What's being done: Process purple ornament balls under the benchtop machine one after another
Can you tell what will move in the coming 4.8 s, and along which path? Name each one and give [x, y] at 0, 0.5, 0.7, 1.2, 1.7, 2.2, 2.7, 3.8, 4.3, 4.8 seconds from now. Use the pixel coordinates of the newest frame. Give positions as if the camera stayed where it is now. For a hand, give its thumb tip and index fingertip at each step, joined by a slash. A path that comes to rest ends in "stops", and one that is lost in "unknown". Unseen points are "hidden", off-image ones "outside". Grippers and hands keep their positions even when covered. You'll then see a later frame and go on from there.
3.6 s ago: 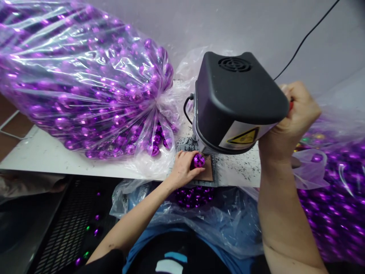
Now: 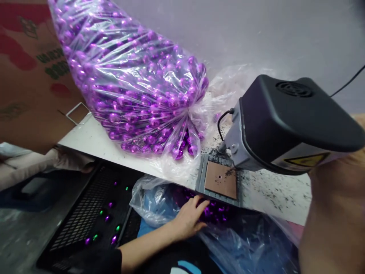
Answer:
purple ornament ball: hidden [178, 153] [181, 153] [198, 174] [214, 175] [222, 174] [225, 176] stops
machine lever with red handle: [348, 164] [364, 140] outside outside [364, 136] outside outside hidden [292, 205] [307, 201]
left hand: [200, 231]/[205, 207] [172, 158]/[175, 149] [175, 158]/[175, 146] [186, 168]/[193, 164] [213, 181]/[209, 165] [218, 181]/[218, 169] [223, 180]/[219, 172] [223, 183]/[222, 175] [223, 182]/[223, 175] [221, 180]/[219, 172]
right hand: [329, 121]/[321, 138] [323, 119]/[321, 138] [329, 117]/[327, 141] [347, 113]/[340, 143] [359, 113]/[334, 141] [360, 115]/[322, 137] [355, 114]/[323, 137] unknown

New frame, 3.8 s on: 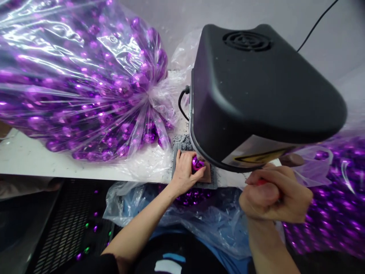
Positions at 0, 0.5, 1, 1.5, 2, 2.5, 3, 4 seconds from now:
purple ornament ball: [197, 164] [198, 163] [197, 163] [204, 205] hidden hidden hidden hidden
purple ornament ball: hidden hidden hidden hidden [163, 137] [165, 141] [155, 169] [195, 162]
machine lever with red handle: hidden [255, 184] [267, 184] [329, 104] [325, 105] [326, 106] [332, 107] [330, 99]
left hand: [197, 170]/[196, 162] [197, 169]/[196, 162] [195, 167]/[192, 159] [201, 213]/[202, 194] [156, 141]/[155, 135] [157, 147]/[161, 137] [138, 164]/[155, 158] [192, 170]/[187, 154]

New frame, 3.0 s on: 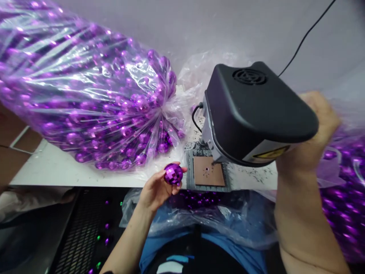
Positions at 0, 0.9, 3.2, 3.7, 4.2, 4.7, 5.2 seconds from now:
purple ornament ball: [173, 174] [208, 166] [210, 168] [211, 182] [194, 221] hidden hidden
machine lever with red handle: [318, 116] [315, 111] hidden [314, 113] [313, 113] [310, 113] [310, 103]
left hand: [160, 170]/[171, 164] [206, 174]/[199, 159] [209, 172]/[204, 163] [213, 192]/[206, 176] [196, 205]/[194, 216] [166, 160]/[172, 158] [171, 158]/[163, 144]

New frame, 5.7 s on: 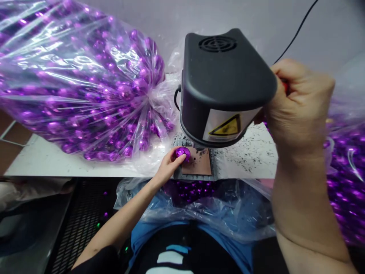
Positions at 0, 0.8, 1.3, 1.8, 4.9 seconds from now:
purple ornament ball: [182, 155] [197, 157] [197, 157] [197, 158] hidden
machine lever with red handle: [284, 87] [283, 87] [291, 88] [276, 159] hidden
left hand: [179, 156]/[177, 149] [192, 163]/[189, 152] [195, 161]/[190, 153] [196, 163]/[193, 154] [142, 150]/[133, 142]
right hand: [254, 73]/[244, 93] [252, 75]/[246, 94] [258, 80]/[250, 99] [244, 147]/[243, 155] unknown

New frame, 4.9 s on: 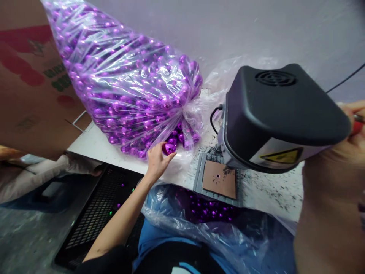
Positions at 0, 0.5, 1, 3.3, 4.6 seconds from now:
purple ornament ball: [169, 148] [203, 178] [217, 175] [223, 177] hidden
machine lever with red handle: hidden [361, 125] [361, 126] [278, 199] hidden
left hand: [168, 155]/[162, 146] [197, 178]/[198, 168] [216, 182]/[211, 168] [219, 181]/[216, 170] [183, 169]/[187, 166]

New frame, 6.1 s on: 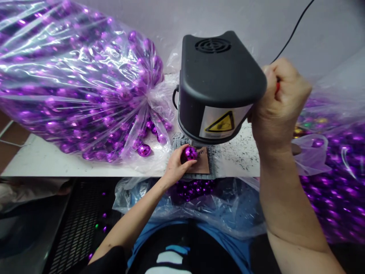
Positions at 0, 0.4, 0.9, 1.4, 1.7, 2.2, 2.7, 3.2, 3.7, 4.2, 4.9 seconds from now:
purple ornament ball: [190, 155] [195, 155] [195, 156] [195, 158] [195, 157] [195, 157] [195, 156] [197, 156] [183, 197] hidden hidden
purple ornament ball: [144, 150] [144, 150] [144, 150] [144, 150] [144, 150] [144, 150] [144, 150] [144, 150] [144, 150] [142, 145] [161, 153]
machine lever with red handle: [277, 87] [277, 87] [277, 87] [268, 156] [259, 163] [251, 168] [247, 172] [274, 90] [275, 88] stops
left hand: [188, 161]/[183, 148] [191, 162]/[189, 153] [193, 161]/[189, 156] [194, 161]/[190, 158] [194, 161]/[190, 159] [194, 161]/[190, 157] [194, 162]/[191, 155] [195, 161]/[190, 152] [186, 211]/[182, 190] [137, 155]/[147, 152] [151, 155]/[156, 148]
right hand: [260, 63]/[253, 92] [259, 63]/[256, 92] [261, 67]/[249, 96] [241, 150]/[242, 147] [237, 156]/[231, 150] [223, 158]/[228, 154] [224, 161]/[221, 159] [244, 86]/[249, 100] [239, 78]/[244, 89] unknown

